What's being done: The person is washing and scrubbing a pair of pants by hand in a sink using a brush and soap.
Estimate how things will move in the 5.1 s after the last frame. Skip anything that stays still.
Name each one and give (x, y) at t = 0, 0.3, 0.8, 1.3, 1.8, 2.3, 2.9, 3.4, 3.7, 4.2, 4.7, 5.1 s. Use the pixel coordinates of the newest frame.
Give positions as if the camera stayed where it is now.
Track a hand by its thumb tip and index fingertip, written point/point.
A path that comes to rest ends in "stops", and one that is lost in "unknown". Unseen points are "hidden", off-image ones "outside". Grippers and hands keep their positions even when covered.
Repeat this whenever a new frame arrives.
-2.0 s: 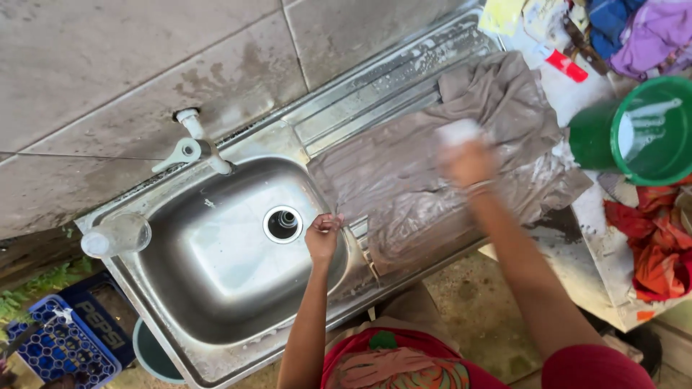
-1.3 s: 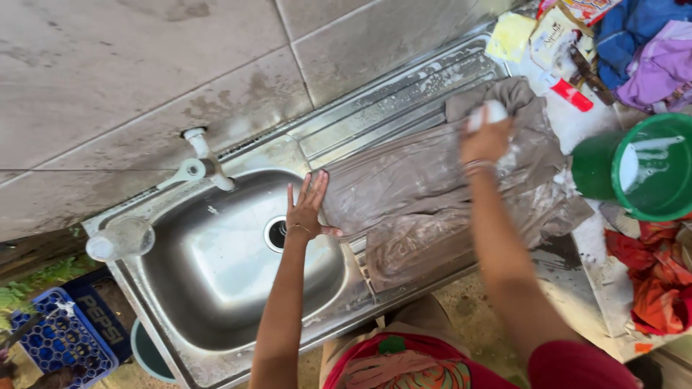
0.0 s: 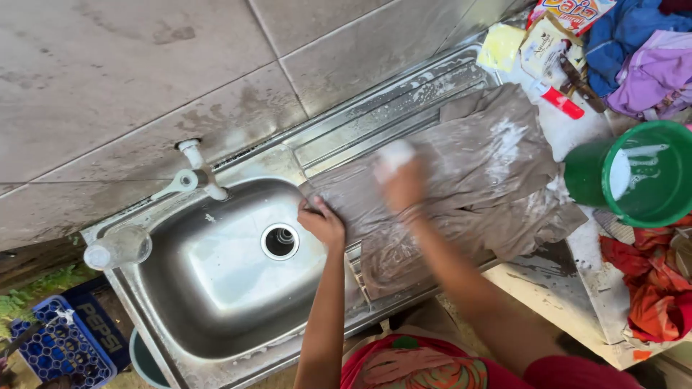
grey-brown pants: (449, 186) (433, 194) (440, 186) (436, 186) (436, 187) (431, 190) (428, 186) (435, 192) (439, 191) (430, 196) (444, 182) (438, 187)
white scrub brush: (395, 158) (463, 131) (420, 160) (384, 191) (392, 202) (437, 169) (429, 202) (364, 213) (542, 117) (476, 106) (345, 191) (455, 132)
left hand: (318, 198)/(304, 201) (300, 197)/(296, 199) (297, 194)/(296, 200) (290, 192)/(290, 199) (290, 194)/(289, 201) (291, 195)/(291, 203) (289, 192)/(288, 198) (293, 192)/(292, 199) (295, 192)/(294, 198) (292, 196)/(290, 200) (298, 197)/(299, 201) (298, 199)/(299, 202)
right hand: (382, 167)/(393, 153) (437, 157)/(445, 152) (417, 177)/(423, 157) (386, 195)/(386, 176) (403, 200)/(404, 187) (428, 177)/(446, 167) (432, 199)/(448, 186) (369, 218)/(373, 194) (509, 124)/(525, 116) (459, 129)/(464, 119) (344, 200)/(343, 186) (438, 141)/(454, 138)

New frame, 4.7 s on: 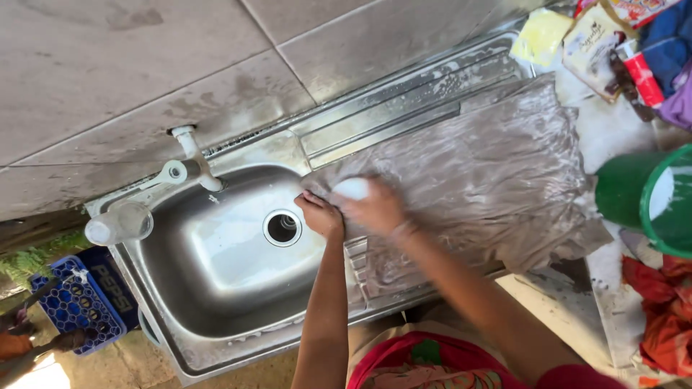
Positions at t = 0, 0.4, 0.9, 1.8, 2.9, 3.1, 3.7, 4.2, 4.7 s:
grey-brown pants: (460, 184) (452, 189) (452, 192) (385, 229) (465, 196) (457, 193) (465, 197) (460, 195) (459, 198)
white scrub brush: (353, 190) (475, 131) (537, 160) (402, 238) (651, 175) (603, 176) (414, 202) (543, 142) (564, 154)
left hand: (305, 192)/(306, 196) (304, 194)/(306, 197) (333, 195)/(311, 206) (68, 324)/(56, 315) (449, 225)/(456, 209) (438, 235)/(451, 223) (368, 240)/(345, 180) (366, 249)/(343, 179) (365, 249)/(339, 177)
right hand: (351, 199)/(351, 185) (456, 139)/(474, 137) (514, 162)/(532, 144) (406, 229)/(412, 215) (631, 176)/(668, 169) (576, 192)/(597, 165) (406, 216)/(410, 194) (510, 157)/(528, 145) (523, 160)/(542, 155)

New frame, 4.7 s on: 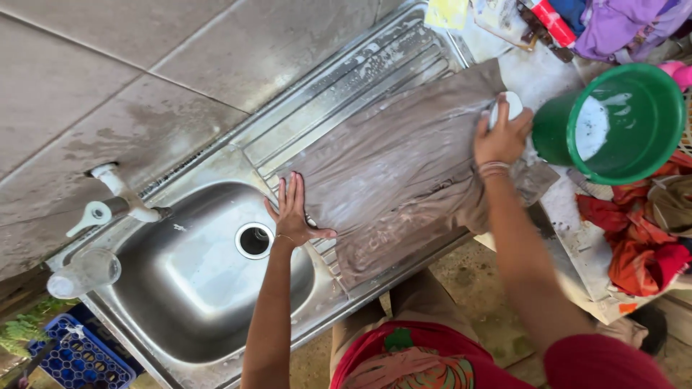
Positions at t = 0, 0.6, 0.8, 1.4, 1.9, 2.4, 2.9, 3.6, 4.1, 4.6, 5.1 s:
grey-brown pants: (416, 173) (416, 165) (430, 165) (424, 170) (421, 171) (427, 166) (416, 163) (415, 168) (406, 182) (420, 161) (417, 156)
white scrub brush: (505, 109) (469, 79) (298, 175) (313, 185) (348, 166) (493, 126) (487, 181) (397, 223) (458, 146) (370, 193) (354, 129)
left hand: (336, 241)/(296, 175) (341, 236)/(296, 173) (341, 234)/(301, 177) (342, 238)/(295, 175) (340, 233)/(292, 171) (411, 156)/(407, 140) (457, 122)/(456, 113) (294, 254)/(298, 250) (352, 243)/(325, 237) (388, 244)/(332, 213) (390, 239)/(331, 212)
right hand: (468, 124)/(486, 114) (434, 100)/(450, 83) (310, 175)/(314, 154) (327, 188)/(328, 169) (347, 182)/(359, 163) (479, 132)/(504, 105) (481, 184)/(496, 158) (397, 218)/(379, 208) (458, 146)/(446, 132) (369, 208)/(365, 186) (353, 163)/(345, 150)

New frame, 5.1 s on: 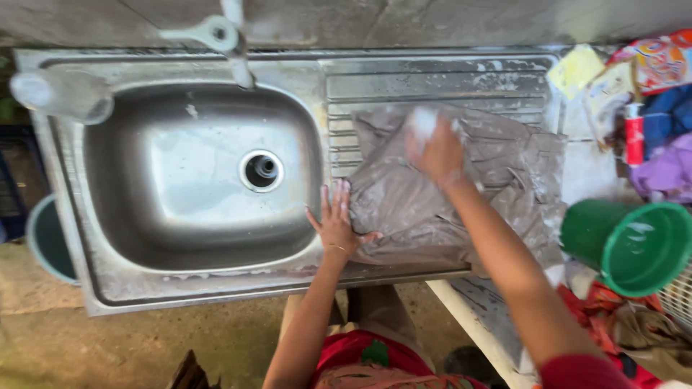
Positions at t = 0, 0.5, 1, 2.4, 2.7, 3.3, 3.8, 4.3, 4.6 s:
grey-brown pants: (454, 184) (454, 184) (454, 185) (453, 189) (450, 192) (448, 193) (464, 200) (476, 192) (476, 189)
white scrub brush: (425, 123) (465, 104) (455, 115) (499, 172) (319, 239) (316, 254) (466, 132) (533, 126) (358, 192)
left hand: (381, 239)/(344, 183) (378, 240)/(341, 180) (377, 239)/(338, 178) (347, 202)/(338, 189) (315, 243)/(297, 229) (296, 251)/(272, 239) (265, 241)/(263, 235) (329, 209)/(325, 194) (321, 165)/(313, 158)
right hand: (402, 152)/(402, 136) (433, 121)/(459, 108) (428, 133)/(447, 116) (468, 170)/(486, 155) (318, 245)/(321, 227) (351, 211)/(351, 196) (439, 146)/(461, 137) (504, 126)/(528, 113) (359, 191)/(370, 180)

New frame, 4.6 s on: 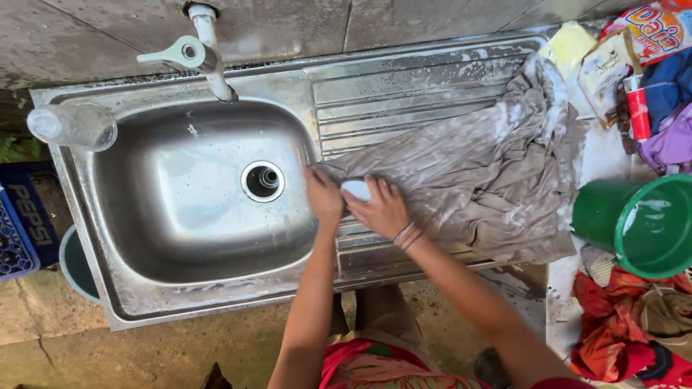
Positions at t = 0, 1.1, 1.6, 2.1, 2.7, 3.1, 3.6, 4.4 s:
grey-brown pants: (476, 173) (474, 173) (474, 169) (468, 164) (457, 176) (456, 169) (459, 167) (441, 177)
white scrub brush: (358, 191) (374, 168) (424, 133) (339, 160) (457, 168) (343, 204) (362, 155) (430, 139)
left hand: (319, 170)/(311, 165) (363, 202)/(344, 159) (359, 208)/(326, 169) (363, 207)/(313, 167) (332, 191)/(312, 169) (319, 188)/(309, 181) (222, 229)/(238, 222) (99, 247)/(87, 248)
right hand: (358, 190)/(369, 178) (376, 181)/(382, 169) (403, 152)/(412, 140) (339, 166)/(343, 151) (433, 180)/(449, 167) (353, 204)/(365, 186) (358, 163)/(368, 151) (414, 158)/(431, 133)

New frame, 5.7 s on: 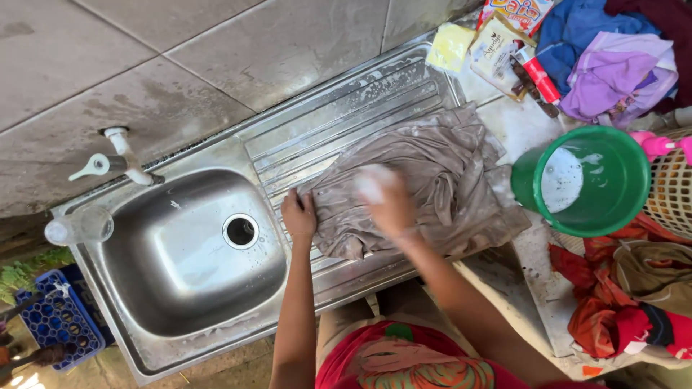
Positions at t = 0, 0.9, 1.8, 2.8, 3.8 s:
grey-brown pants: (416, 189) (397, 189) (409, 176) (407, 182) (404, 171)
white scrub brush: (374, 183) (427, 126) (468, 170) (393, 241) (326, 251)
left hand: (305, 192)/(291, 186) (288, 165)/(281, 170) (384, 162)/(376, 152) (318, 233)/(308, 222) (334, 263)/(309, 225)
right hand: (363, 193)/(370, 171) (402, 149)/(408, 135) (456, 164)/(486, 150) (387, 249)/(397, 223) (327, 260)/(330, 234)

